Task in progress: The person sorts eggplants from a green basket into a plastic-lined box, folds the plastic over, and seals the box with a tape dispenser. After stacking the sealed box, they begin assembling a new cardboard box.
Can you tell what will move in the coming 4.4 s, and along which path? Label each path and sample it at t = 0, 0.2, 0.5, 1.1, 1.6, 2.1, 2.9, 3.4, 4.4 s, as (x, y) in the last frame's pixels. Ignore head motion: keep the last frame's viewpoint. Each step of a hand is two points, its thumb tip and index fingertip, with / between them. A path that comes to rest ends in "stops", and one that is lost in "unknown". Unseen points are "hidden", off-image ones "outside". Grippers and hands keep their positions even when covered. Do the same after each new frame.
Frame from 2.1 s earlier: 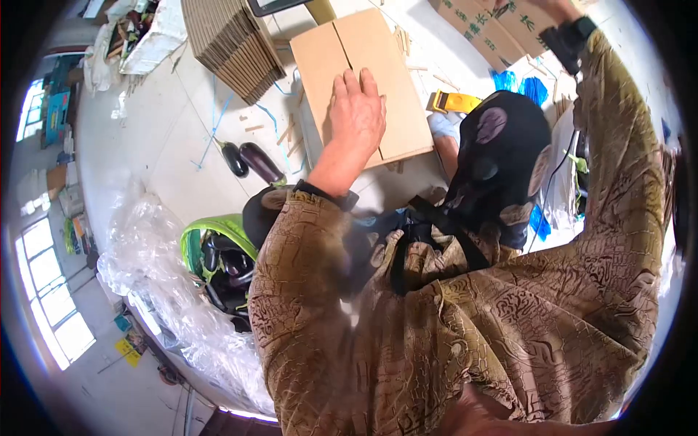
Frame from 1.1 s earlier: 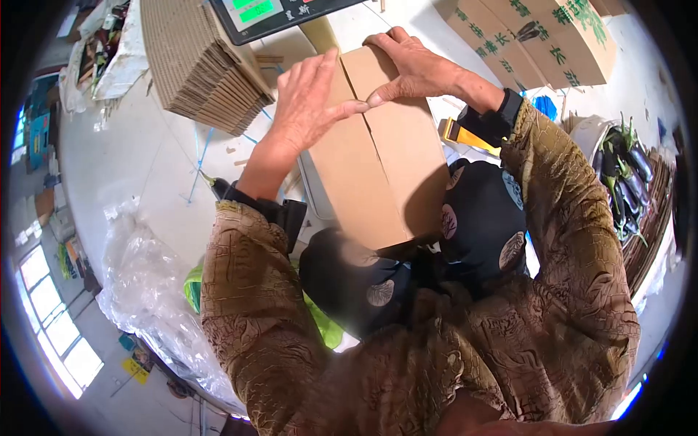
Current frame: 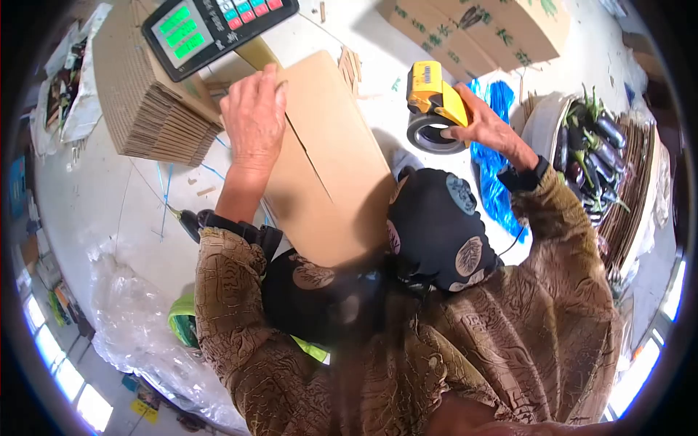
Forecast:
cardboard box with green vegetable print: (322, 163) (320, 171) (320, 171) (320, 171) (320, 171) (320, 171) (295, 175) (277, 180) (304, 173)
yellow tape dispenser: (436, 106) (408, 86) (327, 137) (319, 156) (307, 174) (275, 196) (274, 177) (283, 177) (313, 158)
left hand: (282, 88)/(273, 67) (267, 92)/(245, 64) (247, 182)/(265, 138) (237, 196)/(263, 165) (229, 198)/(257, 187) (197, 214)/(210, 214) (269, 172)/(266, 176) (244, 148)/(239, 136) (294, 78)/(277, 78)
right hand: (444, 136)/(444, 101) (425, 128)/(424, 73) (374, 164)/(349, 94) (373, 186)/(341, 107) (366, 198)/(331, 120) (351, 191)/(296, 142) (335, 167)/(289, 134) (341, 170)/(303, 133) (368, 144)/(329, 117)

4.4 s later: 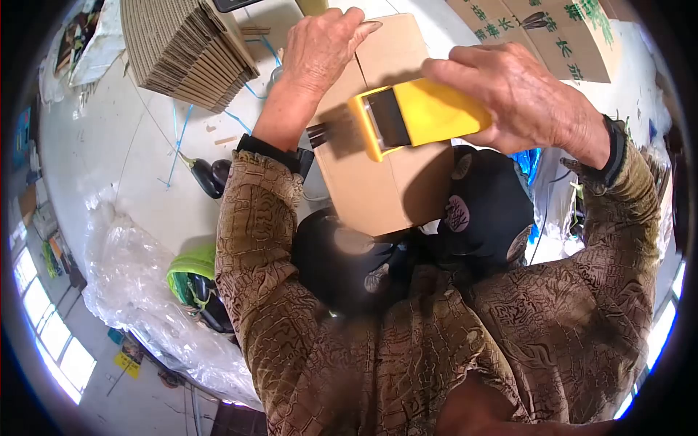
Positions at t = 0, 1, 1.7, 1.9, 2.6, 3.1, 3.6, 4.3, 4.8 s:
cardboard box with green vegetable print: (376, 131) (364, 131) (333, 140) (330, 138) (330, 132) (347, 132) (340, 144) (311, 137) (310, 133)
yellow tape dispenser: (417, 116) (465, 110) (286, 138) (316, 134) (450, 114) (452, 117) (327, 133) (435, 122) (475, 118)
left hand: (375, 29)/(354, 24) (304, 119)/(333, 115) (249, 116)/(271, 103) (252, 114)/(264, 107) (253, 116)/(272, 111) (273, 115)/(301, 108) (287, 105)/(275, 97) (231, 111)/(246, 118) (231, 110)/(246, 124)
right hand: (461, 116)/(435, 77) (480, 120)/(478, 89) (339, 138)/(313, 100) (369, 141)/(342, 98) (465, 133)/(467, 100) (461, 132)/(462, 102) (385, 136)/(373, 98) (466, 138)/(467, 101) (483, 130)/(486, 106)

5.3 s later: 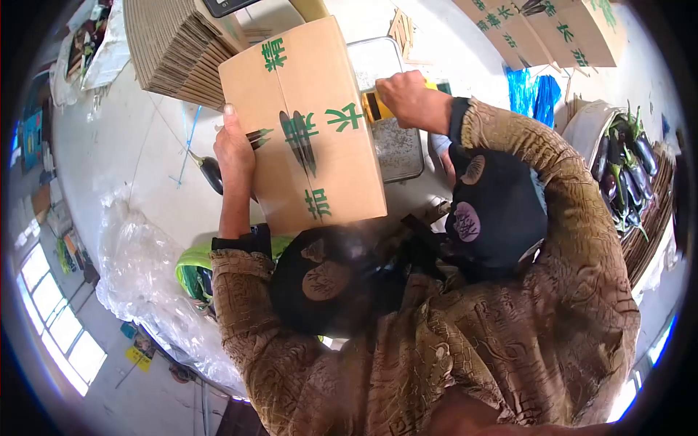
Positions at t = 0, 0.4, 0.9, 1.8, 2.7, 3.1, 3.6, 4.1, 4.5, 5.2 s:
cardboard box with green vegetable print: (303, 129) (316, 127) (411, 109) (322, 133) (365, 118) (376, 109) (376, 109) (376, 109) (376, 109) (369, 115)
yellow tape dispenser: (390, 102) (457, 88) (509, 46) (405, 76) (457, 92) (362, 106) (316, 154) (337, 138) stops
left hand: (226, 108)/(247, 119) (240, 101)/(264, 84) (413, 138)/(410, 80) (243, 187)/(259, 176) (238, 134)/(260, 112) (186, 172)/(269, 121) (224, 177)/(265, 177) (207, 199)/(215, 195) (219, 183)/(226, 176) (292, 141)/(297, 145)
right hand: (403, 111)/(399, 98) (451, 91)/(455, 74) (502, 29)/(485, 24) (414, 55)/(391, 44) (463, 82)/(445, 51) (386, 196)/(389, 68) (348, 228)/(336, 110) (378, 176)/(356, 110) (371, 163)/(340, 105) (361, 160)/(333, 110)

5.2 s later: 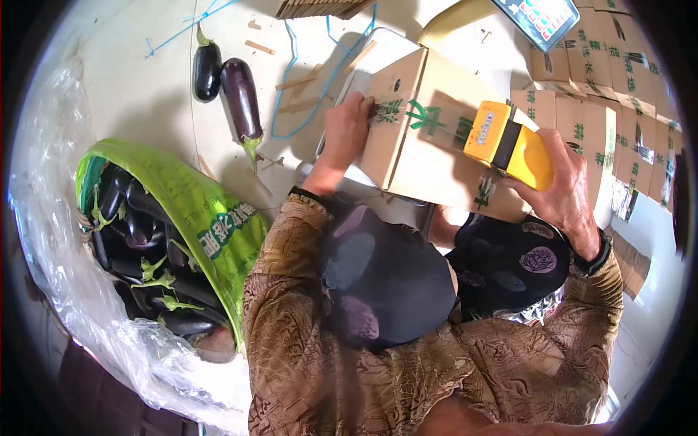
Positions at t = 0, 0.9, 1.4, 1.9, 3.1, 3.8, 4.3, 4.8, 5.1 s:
cardboard box with green vegetable print: (438, 133) (443, 132) (451, 137) (469, 146) (447, 138) (432, 137) (434, 140) (440, 141) (441, 147)
yellow tape dispenser: (506, 145) (525, 151) (499, 144) (528, 173) (469, 179) (451, 165) (480, 170) (499, 169) (499, 169)
left hand: (370, 100)/(365, 107) (378, 78)/(368, 64) (465, 76)/(429, 38) (441, 88)/(448, 50) (407, 44)/(375, 18) (395, 42)/(373, 25) (380, 55)/(386, 52) (476, 114)/(494, 78) (469, 114)/(491, 80)
right hand: (511, 179)/(535, 136) (521, 180)/(541, 139) (522, 181)/(543, 147) (557, 202)/(573, 178) (494, 193)/(503, 176) (466, 170)/(468, 162) (501, 168)/(505, 151) (498, 129)/(515, 99) (515, 135)/(530, 109)

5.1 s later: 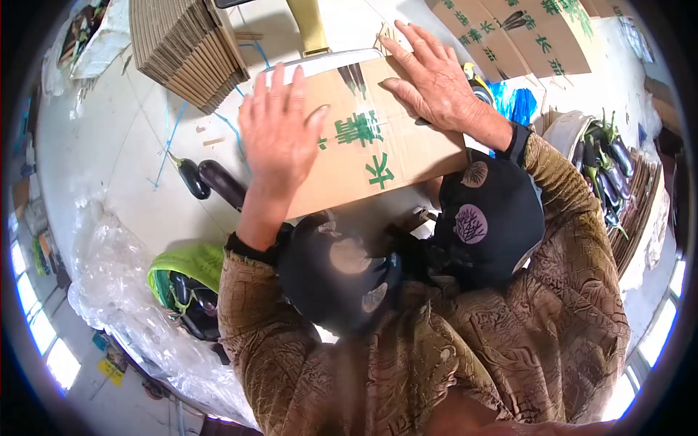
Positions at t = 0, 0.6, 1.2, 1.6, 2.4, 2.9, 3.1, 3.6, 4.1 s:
cardboard box with green vegetable print: (360, 133) (361, 127) (558, 20) hidden hidden hidden hidden hidden hidden
left hand: (317, 109)/(300, 69) (276, 104)/(295, 75) outside unknown
right hand: (393, 77)/(389, 37) (444, 87)/(409, 98) (586, 82)/(557, 59) (642, 83)/(616, 72) (600, 60)/(609, 59) (599, 59)/(607, 60) (584, 70)/(592, 70) (484, 125)/(478, 122) (465, 132)/(461, 126)

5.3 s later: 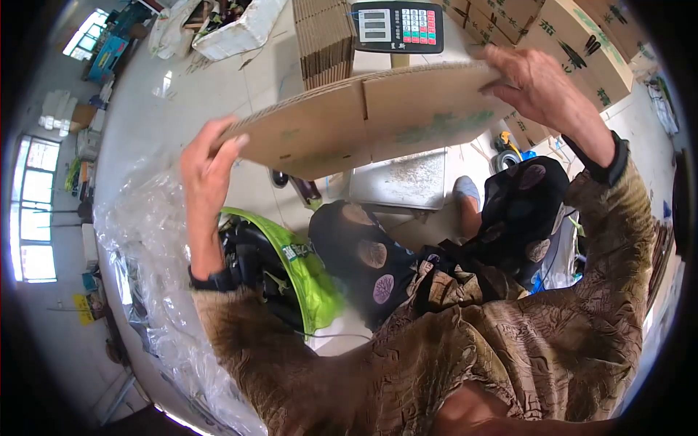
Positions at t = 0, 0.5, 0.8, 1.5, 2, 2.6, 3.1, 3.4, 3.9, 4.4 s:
folding brown cardboard box: (360, 120) (381, 140) (385, 143) (401, 121) (390, 135) (388, 126) (390, 135) (395, 133) (398, 140) (399, 140)
left hand: (238, 137)/(235, 121) (305, 70)/(254, 84) (316, 80)/(284, 85) (300, 123)/(300, 89) (351, 135)/(347, 122) (315, 117)/(296, 103) (308, 130)/(304, 120) (319, 100)/(315, 93) (325, 101)/(326, 100) (330, 100)/(323, 98)
right hand: (495, 85)/(488, 62) (441, 173)/(451, 156) (432, 169)/(418, 143) (483, 68)/(486, 76) (390, 121)/(374, 98) (391, 107)/(370, 87) (419, 133)/(409, 100) (420, 130)/(413, 97) (428, 109)/(439, 80) (495, 77)/(490, 74)

